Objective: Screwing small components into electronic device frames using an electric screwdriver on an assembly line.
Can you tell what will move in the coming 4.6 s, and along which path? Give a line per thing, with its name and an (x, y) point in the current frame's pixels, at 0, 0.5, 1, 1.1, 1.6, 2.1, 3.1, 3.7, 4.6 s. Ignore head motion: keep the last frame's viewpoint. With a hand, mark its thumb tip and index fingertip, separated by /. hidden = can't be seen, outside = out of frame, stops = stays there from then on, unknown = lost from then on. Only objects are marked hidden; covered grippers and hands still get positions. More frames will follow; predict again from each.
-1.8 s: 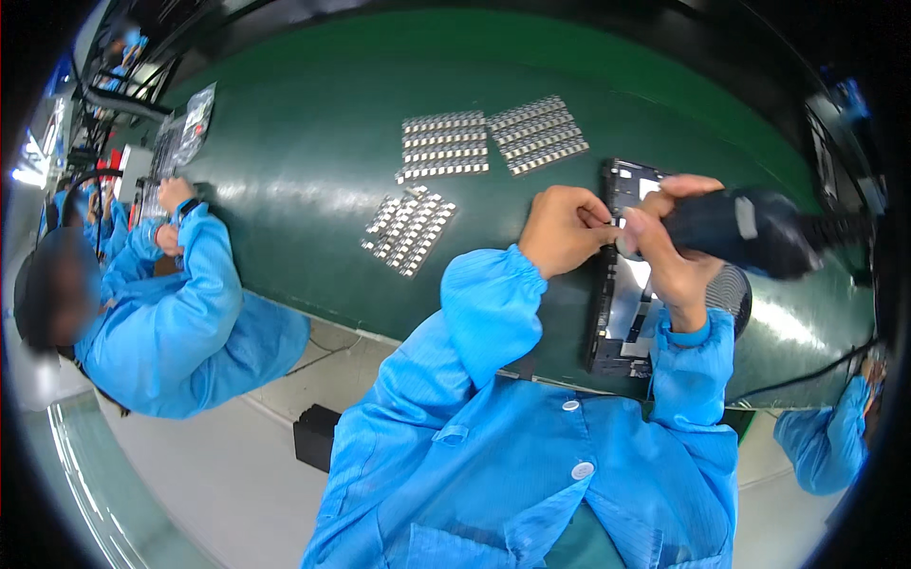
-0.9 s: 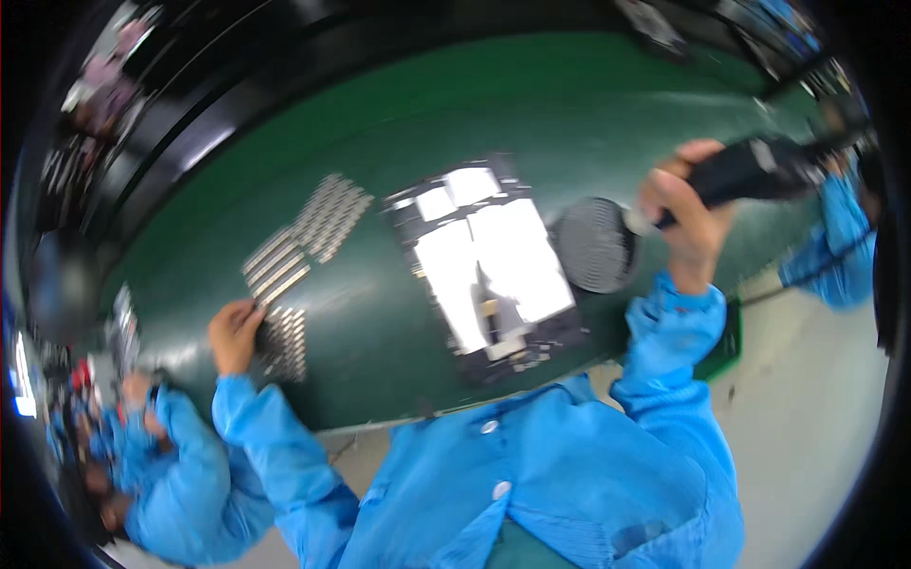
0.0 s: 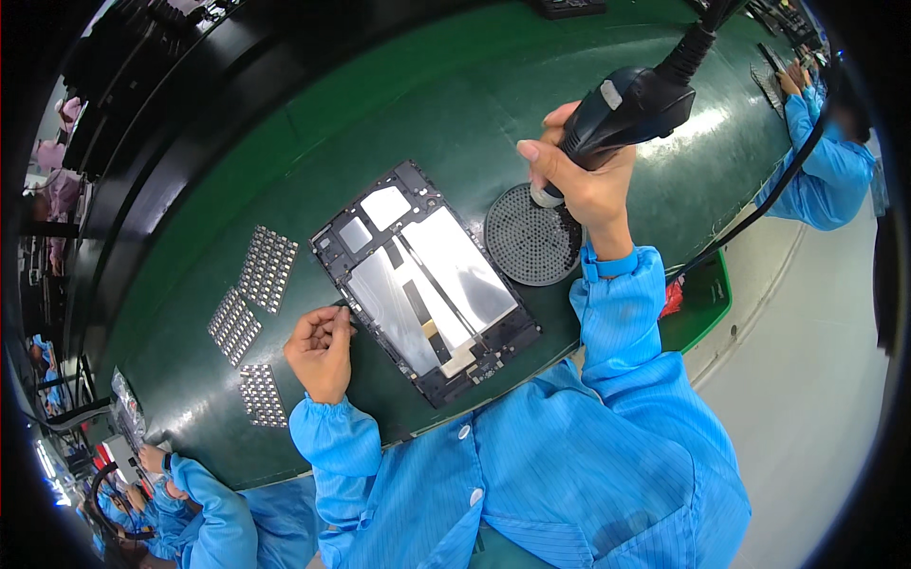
black electric screwdriver: (615, 121) (513, 152) (321, 183) (316, 188) (325, 212) (340, 234) (640, 101) (571, 127) (602, 81)
black tablet frame with silver panel: (424, 282) (424, 282) (424, 282) (424, 282) (424, 282) (424, 282) (342, 148) (202, 177) (202, 177)
black tablet frame with silver panel: hidden hidden hidden hidden outside outside outside outside (420, 143)
left hand: (344, 314)/(337, 310) (361, 297)/(355, 294) (342, 290)/(339, 284) (343, 289)/(340, 283) (347, 291)/(343, 284) (345, 300)/(344, 286) (376, 229)/(355, 205) (460, 77)/(435, 41) (368, 253)/(382, 195)
right hand: (523, 147)/(544, 121) (390, 228)/(400, 157) (283, 268)/(273, 226) (281, 270)/(273, 230) (288, 287)/(277, 247) (298, 302)/(280, 260) (582, 104)/(599, 86) (563, 136)/(574, 94) (558, 106)/(591, 87)

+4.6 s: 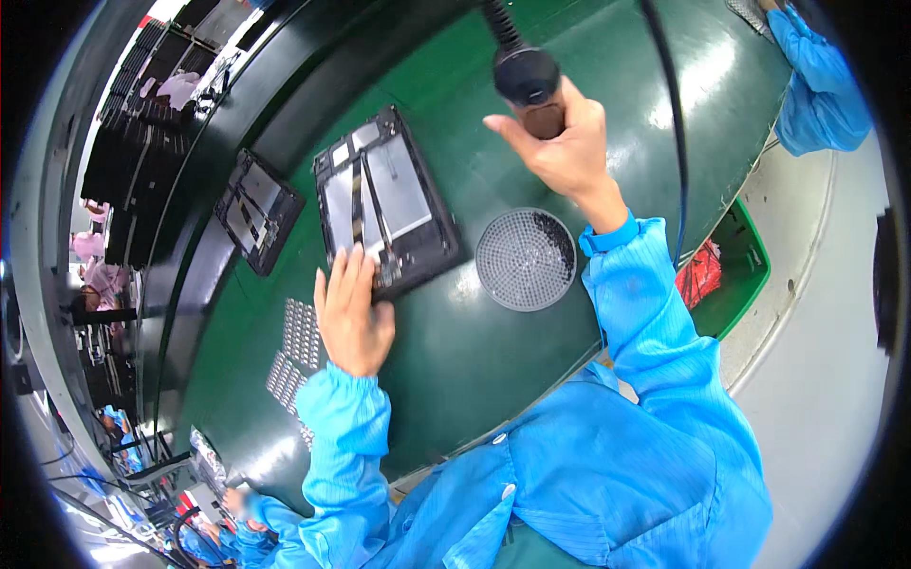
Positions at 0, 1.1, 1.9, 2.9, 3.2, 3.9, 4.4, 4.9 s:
black electric screwdriver: (530, 85) (544, 147) (535, 151) (285, 273) (286, 270) (299, 290) stops
black tablet frame with silver panel: (384, 203) (427, 309) stops
left hand: (373, 305)/(370, 255) (391, 379)/(384, 372) (381, 381)/(373, 379) (378, 309)/(376, 310) (375, 306)/(376, 309) (377, 310)/(378, 307) (386, 329)/(376, 321) (380, 330)/(374, 323)
right hand: (492, 129)/(521, 96) (469, 206)/(483, 175) (467, 207)/(479, 172) (288, 333)/(273, 303) (291, 324)/(278, 298) (302, 335)/(282, 311) (296, 343)/(279, 312) (293, 344)/(275, 313)

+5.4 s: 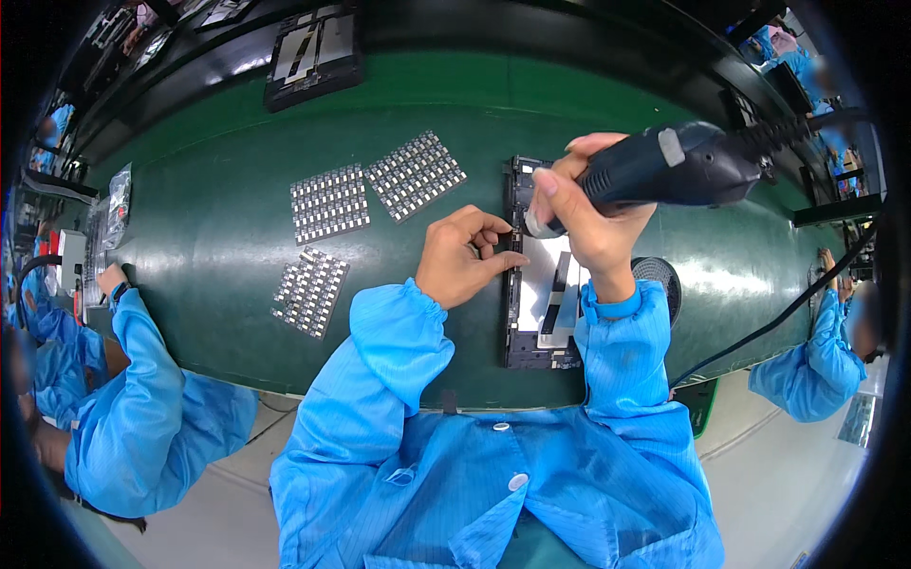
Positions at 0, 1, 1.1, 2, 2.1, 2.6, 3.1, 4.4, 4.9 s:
black electric screwdriver: (658, 168) (621, 139) (654, 158) (676, 257) (688, 260) (684, 255) (684, 254) (594, 237) (590, 232)
left hand: (519, 260)/(505, 235) (523, 264)/(499, 239) (519, 264)/(499, 240) (506, 201)/(509, 169) (516, 261)/(524, 237) (295, 260)/(283, 258) (364, 260)/(352, 261) (521, 282)/(525, 257) (526, 275)/(531, 222)
right hand: (535, 177)/(564, 144) (520, 159)/(544, 129) (553, 154)/(582, 126) (600, 263)/(626, 233) (611, 263)/(639, 233) (611, 260)/(636, 232) (610, 260)/(632, 233) (561, 280)/(574, 260) (577, 263)/(599, 235)

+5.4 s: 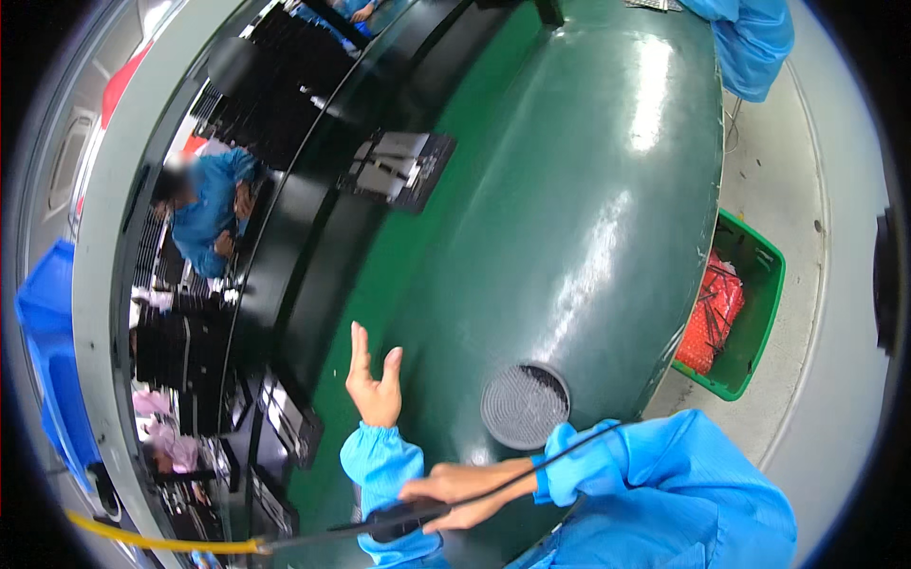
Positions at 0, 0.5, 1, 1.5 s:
black electric screwdriver: (403, 518) (402, 507) (401, 495) (457, 329)
black tablet frame with silver panel: (399, 168) (396, 170) (360, 292) (417, 467)
left hand: (397, 352)/(360, 328) (412, 222)/(379, 191) (349, 368)/(336, 337) (464, 514)/(448, 494)
right hand: (429, 529)/(402, 504) (427, 513)/(407, 495) (420, 518)/(405, 493) (432, 426)/(423, 372)

